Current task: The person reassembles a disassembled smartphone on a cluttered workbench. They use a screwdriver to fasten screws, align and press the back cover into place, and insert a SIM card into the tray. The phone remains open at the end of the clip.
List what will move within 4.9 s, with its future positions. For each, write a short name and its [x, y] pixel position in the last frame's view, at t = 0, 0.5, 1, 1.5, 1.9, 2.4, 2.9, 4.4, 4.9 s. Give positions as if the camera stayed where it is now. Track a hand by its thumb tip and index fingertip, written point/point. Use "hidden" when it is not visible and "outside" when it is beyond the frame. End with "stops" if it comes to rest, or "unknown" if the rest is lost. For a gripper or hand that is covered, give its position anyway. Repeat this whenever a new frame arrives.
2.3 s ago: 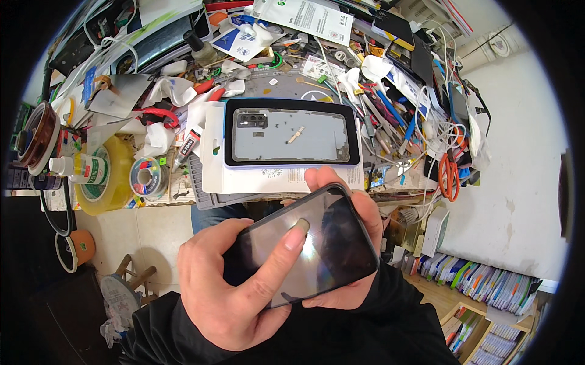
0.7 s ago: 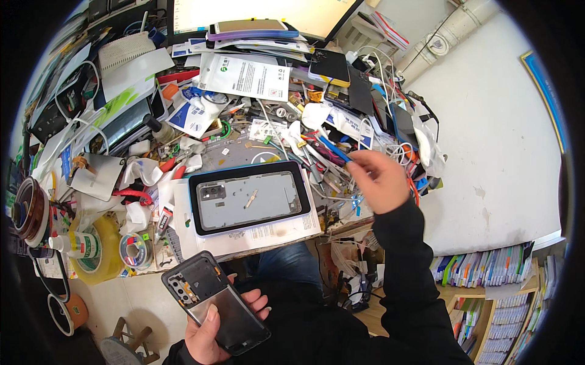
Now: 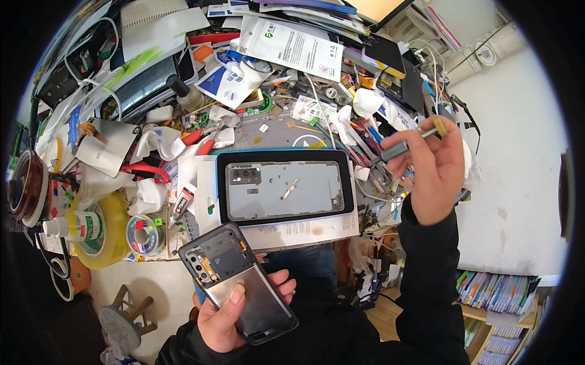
black smartphone with open back: [238, 285] [234, 277] [238, 275] [240, 271] [246, 263] [256, 274] [262, 277] [258, 282] [258, 283]
silver precision screwdriver with gold cap: [402, 146] [357, 171] [323, 178] [343, 174] [364, 204] [342, 291] [339, 300] [360, 271] [347, 285]
small metal bracket: [290, 189] [290, 189] [290, 192] [302, 182] [308, 200] [268, 272] [266, 273] [292, 272] [279, 284]
left hand: [238, 289]/[254, 257] [236, 280]/[244, 251] [241, 280]/[251, 253] [244, 276]/[257, 249] [256, 270]/[270, 240] [272, 292]/[294, 266] [271, 292]/[294, 274] [273, 304]/[287, 266] [268, 305]/[293, 274]
right hand: [412, 134]/[416, 121] [371, 157]/[373, 116] [309, 188]/[304, 177] [325, 184]/[320, 174] [330, 207]/[315, 191] [302, 265]/[286, 264] [297, 278]/[282, 273] [312, 270]/[299, 263] [301, 285]/[285, 269]

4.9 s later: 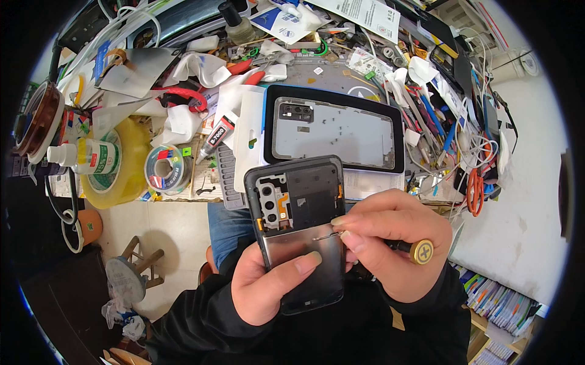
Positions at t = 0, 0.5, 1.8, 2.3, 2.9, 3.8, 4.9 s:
black smartphone with open back: [297, 235] [305, 233] [303, 237] [301, 239] [304, 240] [281, 235] [286, 224]
silver precision screwdriver with gold cap: [402, 246] [377, 279] [369, 274] [381, 263] [402, 240] [411, 160] [384, 200]
small metal bracket: [326, 236] [291, 235] [295, 237] [296, 231] [299, 234] [270, 227] [275, 214]
left hand: [306, 262]/[337, 229] [304, 270]/[323, 242] [277, 234]/[322, 223] [264, 234]/[316, 215] [274, 238]/[335, 222] [267, 236]/[303, 220] [274, 226]/[314, 211]
right hand: [348, 242]/[338, 218] [318, 247]/[308, 233] [320, 239]/[314, 227] [339, 232]/[326, 223] [369, 226]/[368, 170] [434, 166]/[430, 141] [427, 206]/[419, 176]

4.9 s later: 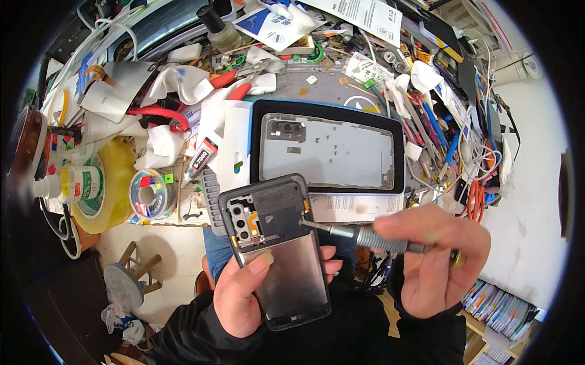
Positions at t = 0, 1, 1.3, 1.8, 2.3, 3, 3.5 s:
silver precision screwdriver with gold cap: [379, 239] [356, 267] [357, 264] [357, 268] [347, 277] [344, 283] [325, 268]
right hand: [427, 245]/[420, 215] [399, 272]/[391, 265] [406, 270]/[399, 265] [389, 280]/[389, 279] [385, 300]/[381, 286] [383, 306]/[380, 293] [358, 292]/[354, 273]

